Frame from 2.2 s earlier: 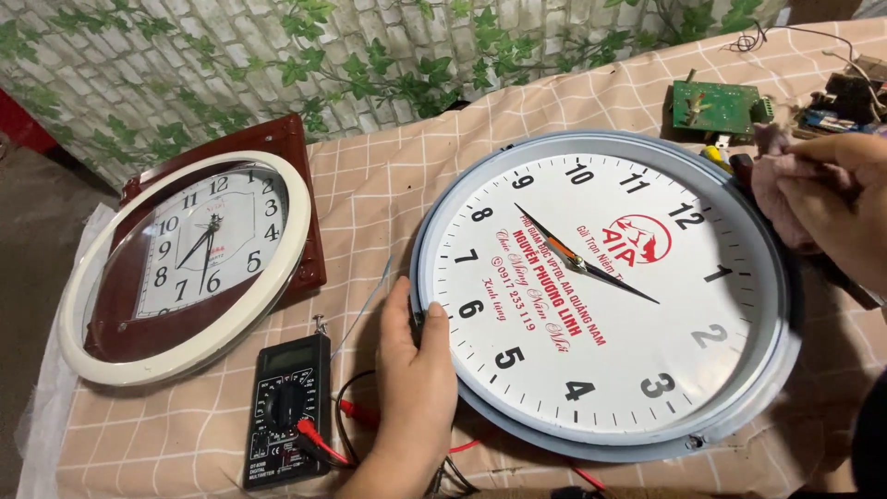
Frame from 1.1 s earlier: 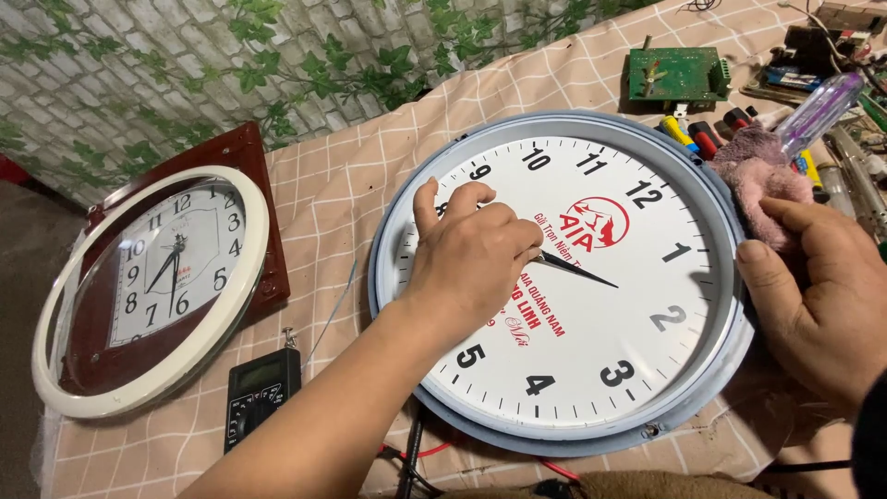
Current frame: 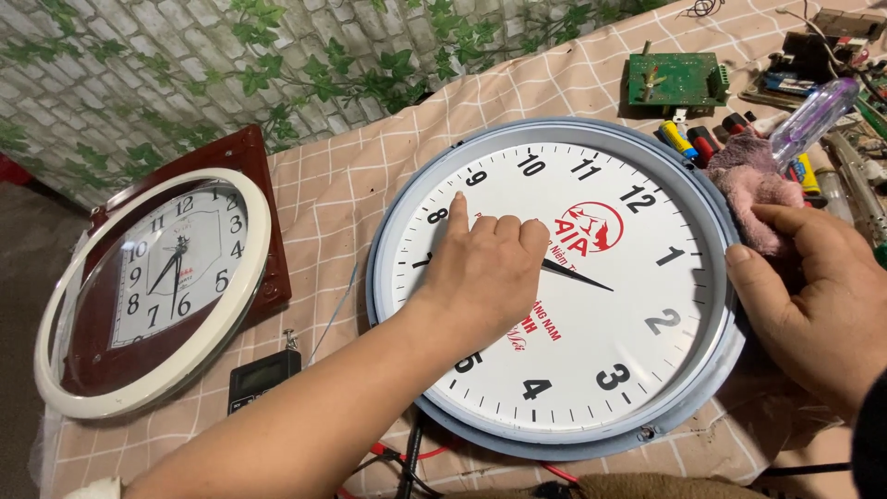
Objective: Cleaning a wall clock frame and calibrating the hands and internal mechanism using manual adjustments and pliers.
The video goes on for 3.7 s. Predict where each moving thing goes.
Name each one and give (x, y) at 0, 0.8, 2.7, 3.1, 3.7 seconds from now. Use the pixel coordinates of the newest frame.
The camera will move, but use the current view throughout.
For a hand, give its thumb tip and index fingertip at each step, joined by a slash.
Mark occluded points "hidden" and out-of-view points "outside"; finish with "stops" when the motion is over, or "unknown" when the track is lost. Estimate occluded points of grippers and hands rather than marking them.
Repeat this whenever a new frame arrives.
left hand: (511, 253)/(523, 250) (500, 248)/(502, 277) (514, 240)/(525, 254) (483, 251)/(502, 261) (506, 242)/(519, 258)

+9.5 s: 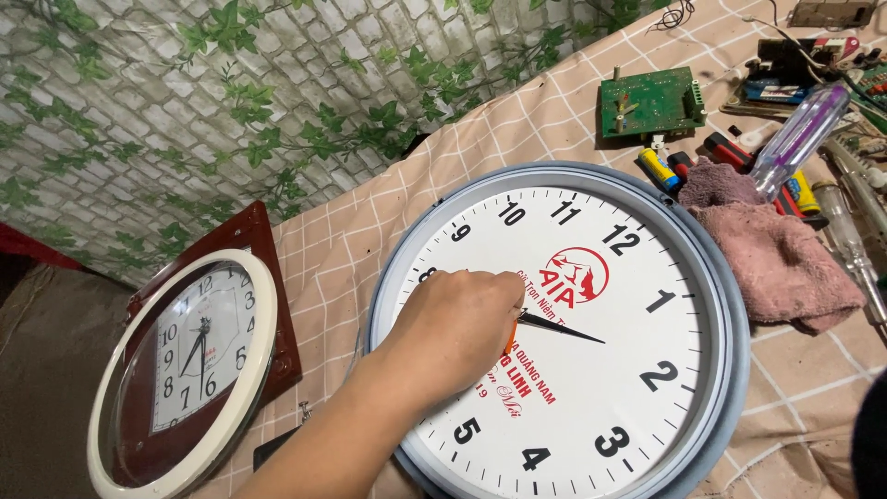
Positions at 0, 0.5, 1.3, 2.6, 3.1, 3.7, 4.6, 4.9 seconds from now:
orange clock second hand: (510, 340) hidden hidden (498, 363) (503, 359) (520, 355) stops
left hand: (501, 301)/(504, 318) (464, 332)/(487, 325) (476, 329)/(491, 326) (489, 321)/(497, 329) (480, 319)/(487, 334) (463, 337)/(490, 338) stops

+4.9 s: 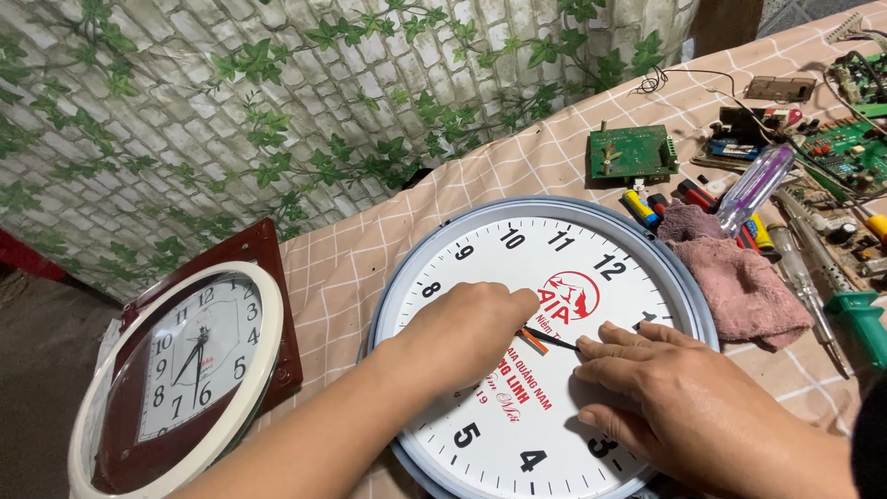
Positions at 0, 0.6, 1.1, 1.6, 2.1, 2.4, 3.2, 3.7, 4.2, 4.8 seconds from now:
orange clock second hand: (531, 341) (532, 342) (538, 334) (536, 325) (534, 320) (537, 319) (536, 315) (537, 314) (540, 312) (532, 312)
left hand: (488, 326)/(506, 329) (496, 323)/(504, 331) (495, 315)/(505, 328) (503, 321)/(506, 325) (508, 310)/(509, 325) (493, 317)/(497, 328) (490, 313)/(501, 327) (500, 314)/(503, 323) (500, 310)/(503, 326) (501, 319)/(505, 320)

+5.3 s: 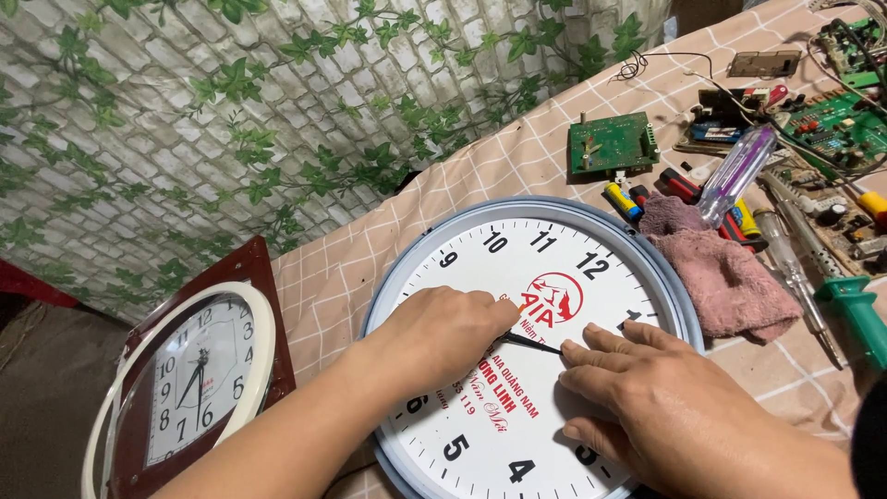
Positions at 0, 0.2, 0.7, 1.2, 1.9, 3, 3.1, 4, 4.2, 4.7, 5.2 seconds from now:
left hand: (477, 331)/(483, 333) (468, 325)/(482, 330) (486, 321)/(485, 330) (470, 329)/(484, 335) (480, 327)/(487, 327) (482, 327)/(490, 329) (486, 327)/(486, 329) (492, 328)/(494, 330) (477, 326)/(486, 335) (496, 323)/(487, 333) (492, 327)/(488, 330)

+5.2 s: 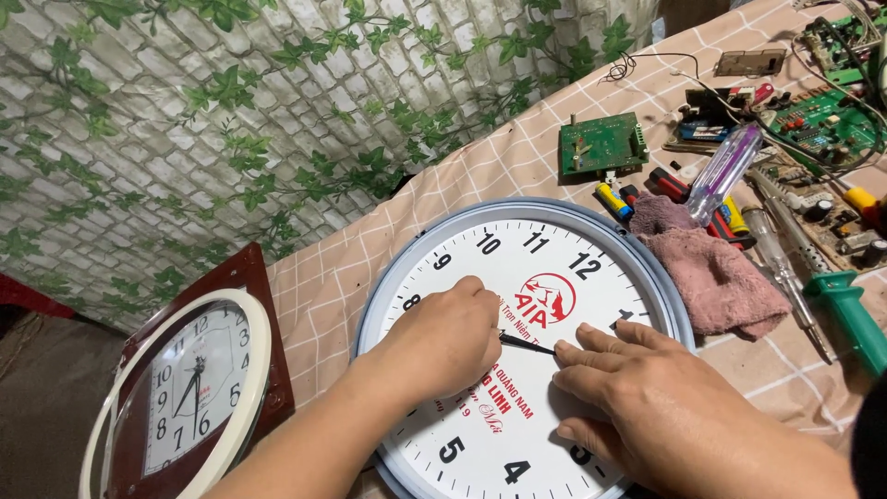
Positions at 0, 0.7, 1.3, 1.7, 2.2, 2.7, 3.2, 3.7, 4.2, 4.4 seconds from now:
orange clock second hand: hidden hidden (516, 332) (513, 339) (509, 349) (505, 359) (419, 338) (332, 317) (306, 434) (302, 434)
left hand: (484, 329)/(480, 332) (492, 341)/(492, 335) (513, 329)/(488, 325) (498, 330)/(489, 328) (501, 334)/(497, 333) (515, 337)/(492, 329) (512, 321)/(481, 330) (316, 317)/(315, 326) (292, 418)/(295, 431) (291, 422)/(292, 431)
right hand: (560, 430)/(562, 401) (562, 429)/(566, 403) (563, 431)/(562, 399) (566, 433)/(564, 398) (569, 431)/(570, 405) (571, 432)/(569, 402) (570, 432)/(571, 403) (571, 430)/(570, 397) (571, 428)/(567, 391) (571, 430)/(569, 384)

